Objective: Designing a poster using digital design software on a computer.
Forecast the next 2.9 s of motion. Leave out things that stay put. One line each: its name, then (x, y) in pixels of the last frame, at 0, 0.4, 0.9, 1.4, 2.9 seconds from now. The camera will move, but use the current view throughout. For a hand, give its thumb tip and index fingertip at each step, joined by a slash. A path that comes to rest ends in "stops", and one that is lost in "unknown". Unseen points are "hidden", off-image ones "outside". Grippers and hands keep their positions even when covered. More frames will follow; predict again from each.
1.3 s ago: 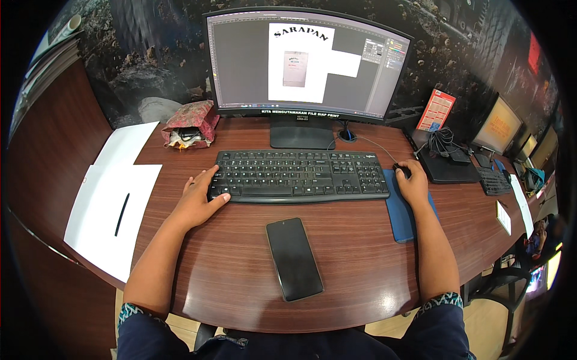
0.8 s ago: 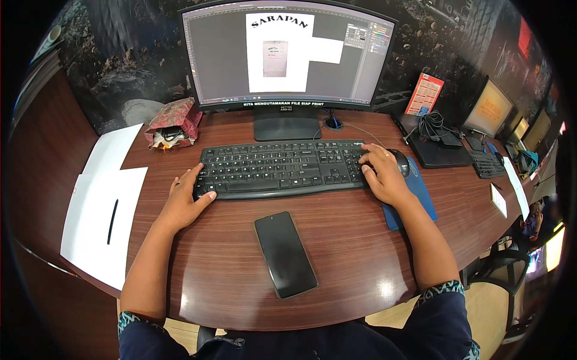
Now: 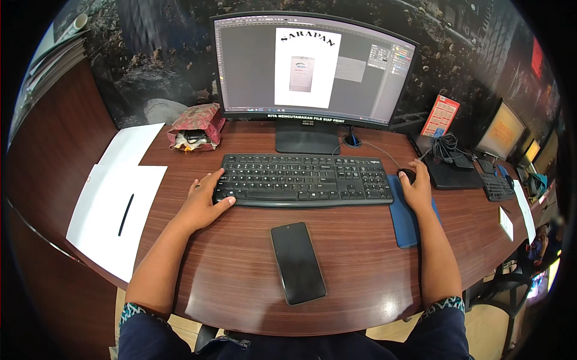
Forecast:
right hand: (403, 175)/(411, 162) (402, 179)/(403, 171) stops

